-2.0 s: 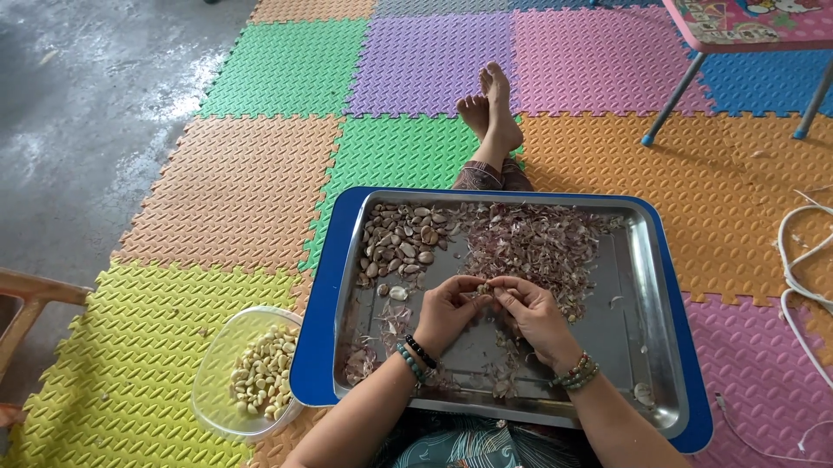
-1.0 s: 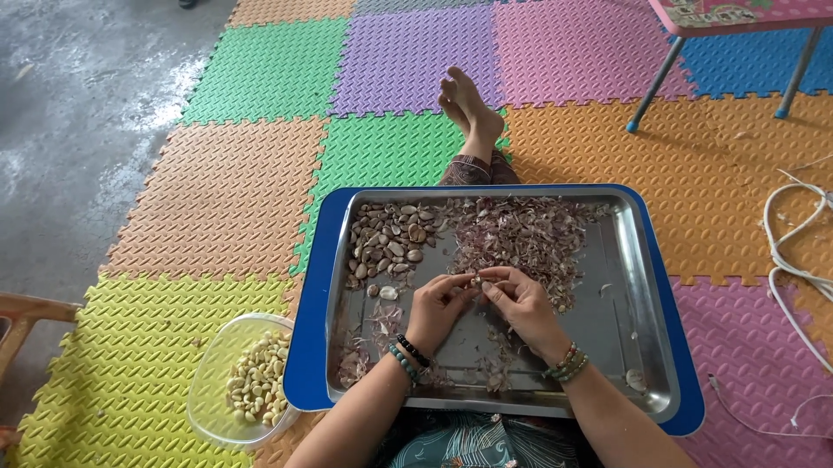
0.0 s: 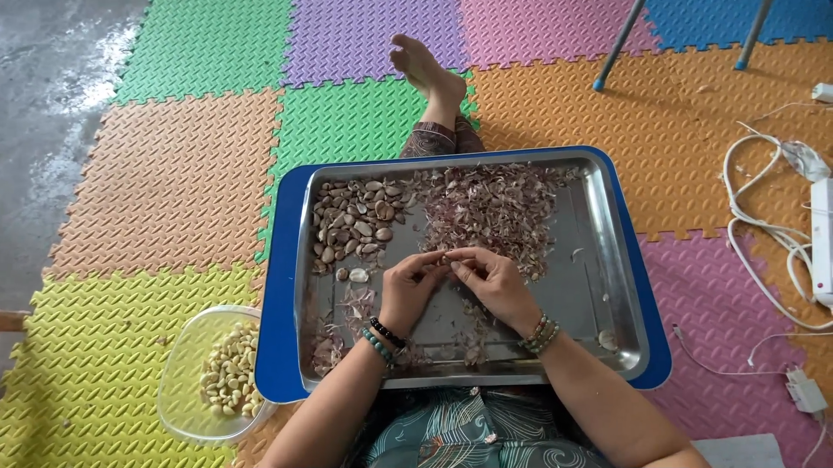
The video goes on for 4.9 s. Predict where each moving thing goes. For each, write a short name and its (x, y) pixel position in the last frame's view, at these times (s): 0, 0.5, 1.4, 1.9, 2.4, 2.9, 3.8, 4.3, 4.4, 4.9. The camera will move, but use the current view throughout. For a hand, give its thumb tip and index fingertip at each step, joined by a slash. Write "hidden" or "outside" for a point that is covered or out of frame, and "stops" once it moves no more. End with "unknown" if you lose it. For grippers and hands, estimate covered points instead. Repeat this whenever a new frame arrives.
right hand: (455, 264)/(447, 257) (456, 263)/(447, 260) (467, 254)/(455, 247) (457, 261)/(450, 257) (455, 258)/(448, 254) (467, 251)/(459, 242) (458, 256)/(449, 252) (453, 262)/(448, 251) (454, 261)/(449, 252) (457, 254)/(448, 248)

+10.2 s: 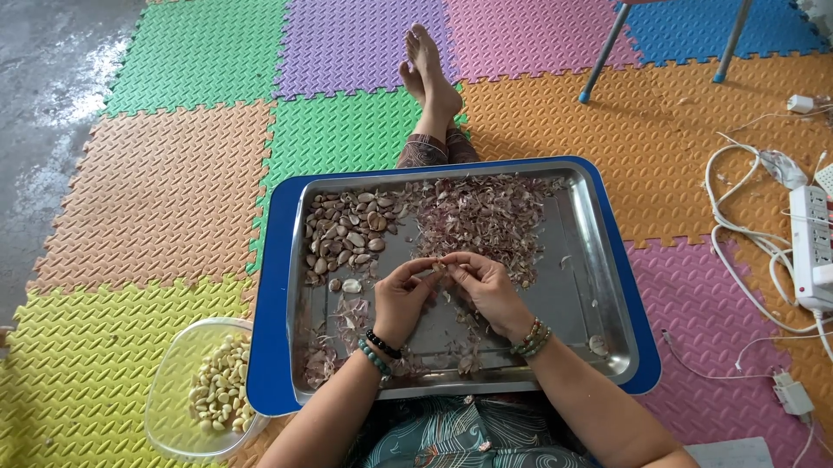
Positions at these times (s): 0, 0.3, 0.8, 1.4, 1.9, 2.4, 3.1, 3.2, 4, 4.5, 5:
left hand: (438, 274)/(434, 261) (433, 267)/(430, 256) (436, 271)/(432, 259) (423, 266)/(430, 251) (424, 263)/(431, 252) (429, 267)/(426, 262) stops
right hand: (450, 264)/(443, 261) (465, 252)/(455, 249) (450, 269)/(442, 263) (456, 260)/(449, 249) (447, 270)/(436, 259) (445, 272)/(435, 260) (446, 274)/(437, 262) (444, 275)/(437, 263) (445, 277)/(437, 265) (446, 272)/(438, 264) (452, 265)/(442, 254)

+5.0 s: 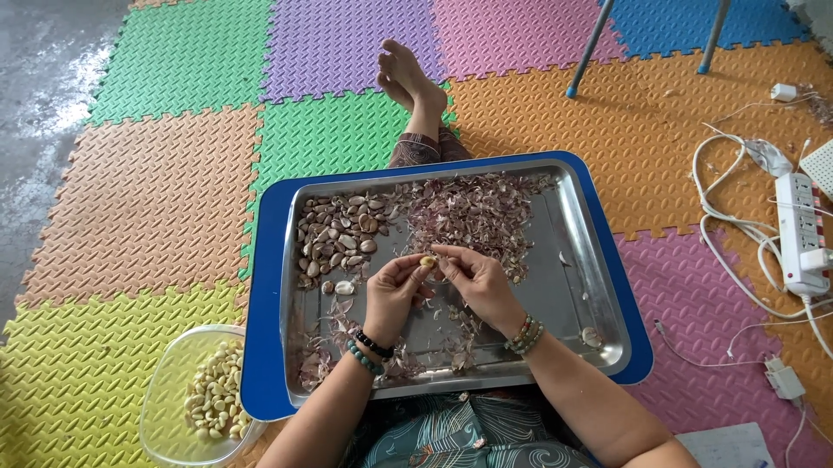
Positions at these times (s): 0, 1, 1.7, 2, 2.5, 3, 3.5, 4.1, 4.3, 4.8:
white-skinned garlic clove: (344, 287) (344, 287) (344, 287) (344, 287) (344, 287) (347, 280) (428, 236) (425, 250) (423, 248) (379, 231)
left hand: (426, 267)/(424, 258) (429, 270)/(426, 259) (198, 314)/(188, 308) (174, 356)/(168, 338) (302, 278)/(306, 273) (359, 281)/(352, 277) (427, 238)/(430, 224) (420, 254)/(424, 239) (415, 252)/(419, 235) (383, 235)/(390, 223)
right hand: (443, 264)/(433, 254) (448, 259)/(438, 251) (450, 273)/(434, 251) (444, 292)/(438, 246) (420, 402)/(394, 375) (413, 287)/(403, 255) (435, 237)/(432, 228) (429, 247)/(425, 253) (430, 235)/(425, 250) (414, 264)/(403, 246)

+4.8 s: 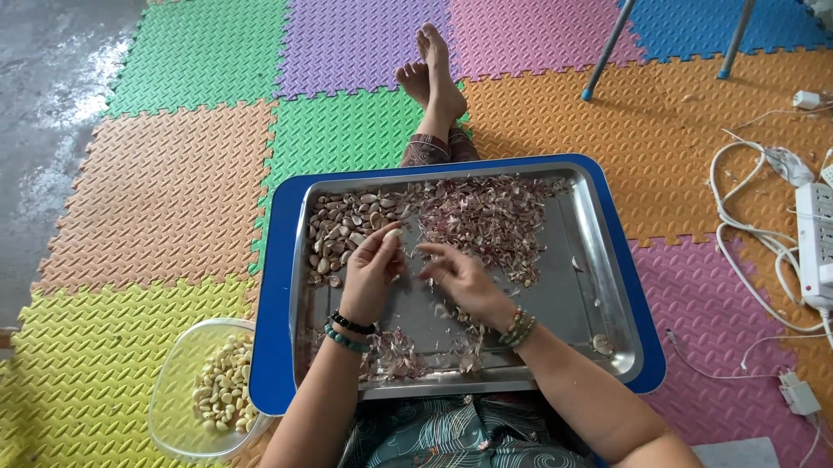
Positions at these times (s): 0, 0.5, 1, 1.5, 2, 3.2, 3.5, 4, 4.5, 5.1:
white-skinned garlic clove: (392, 235) (422, 248) (433, 252) (437, 258) stops
left hand: (395, 239)/(402, 227) (417, 255)/(419, 237) (430, 261)/(430, 252) stops
right hand: (426, 269)/(415, 250) (439, 266)/(425, 253) (450, 262)/(441, 250) (449, 266)/(440, 256) (448, 269)/(438, 262) (447, 267)/(437, 259) (449, 267)/(438, 261) (454, 261)/(443, 256) (448, 266)/(440, 259) (447, 271)/(435, 262)

